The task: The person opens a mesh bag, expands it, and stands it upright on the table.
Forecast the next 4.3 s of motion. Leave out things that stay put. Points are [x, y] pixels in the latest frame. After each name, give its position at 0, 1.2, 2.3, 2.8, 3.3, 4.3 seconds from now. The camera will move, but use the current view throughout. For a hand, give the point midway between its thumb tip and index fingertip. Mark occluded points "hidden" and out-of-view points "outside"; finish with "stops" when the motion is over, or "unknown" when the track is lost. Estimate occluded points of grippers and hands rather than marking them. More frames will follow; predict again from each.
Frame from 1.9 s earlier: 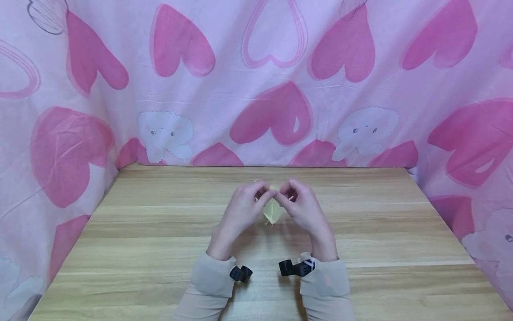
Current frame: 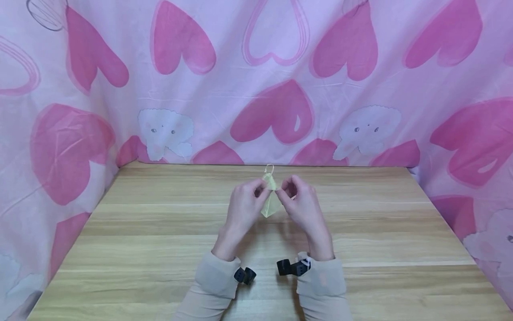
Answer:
small yellow mesh drawstring bag: [271, 197] [272, 197] [279, 196] [283, 188] [277, 179] [274, 172]
left hand: [270, 190] [270, 187] [275, 192] [281, 198] [275, 192] [268, 183]
right hand: [279, 190] [277, 195] [287, 186] [294, 181] [288, 180] [276, 190]

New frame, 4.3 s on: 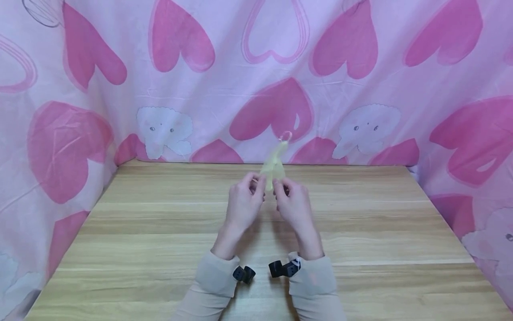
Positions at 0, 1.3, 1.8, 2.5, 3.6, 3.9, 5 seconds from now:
left hand: [267, 181] [274, 189] [278, 192] [262, 194] [263, 191] [267, 192] [274, 188]

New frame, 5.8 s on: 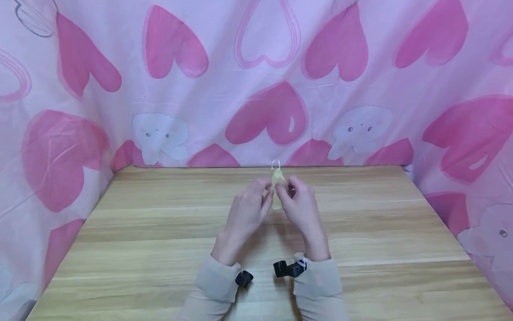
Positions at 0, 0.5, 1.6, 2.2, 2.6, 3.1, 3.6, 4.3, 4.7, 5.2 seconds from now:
small yellow mesh drawstring bag: [277, 187] [277, 188] [263, 184] [265, 187] [267, 187] [264, 194] [265, 190] [268, 189] [269, 193] [269, 196]
left hand: [273, 189] [269, 193] [265, 189] [259, 191] [264, 191] [261, 187] [259, 183] [258, 189] [261, 192] [262, 189]
right hand: [280, 189] [284, 191] [271, 189] [275, 185] [273, 186] [268, 191] [273, 189] [283, 188] [275, 189] [279, 193]

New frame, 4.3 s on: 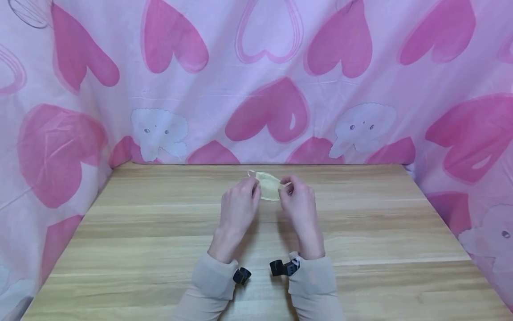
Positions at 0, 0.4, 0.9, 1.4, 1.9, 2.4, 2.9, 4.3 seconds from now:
left hand: [258, 188] [261, 191] [262, 188] [266, 183] [262, 186] [268, 188] stops
right hand: [283, 187] [275, 188] [279, 192] [281, 192] [280, 190] [279, 188] [281, 189] [274, 199]

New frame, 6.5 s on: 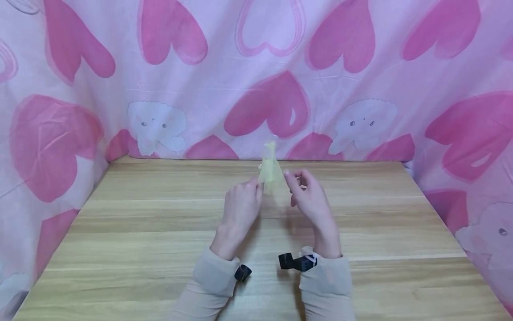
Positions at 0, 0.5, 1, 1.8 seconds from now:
small yellow mesh drawstring bag: [270, 168] [279, 171] [275, 172] [273, 182]
left hand: [261, 187] [268, 176] [258, 173] [262, 179]

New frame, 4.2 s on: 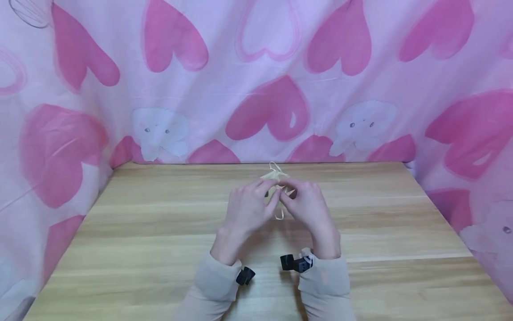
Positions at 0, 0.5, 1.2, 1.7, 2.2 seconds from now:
small yellow mesh drawstring bag: [279, 192] [279, 192] [277, 204] [267, 208] [270, 196]
left hand: [282, 187] [271, 189] [272, 202] [268, 196] [254, 186]
right hand: [280, 189] [288, 191] [287, 183] [279, 201] [288, 196]

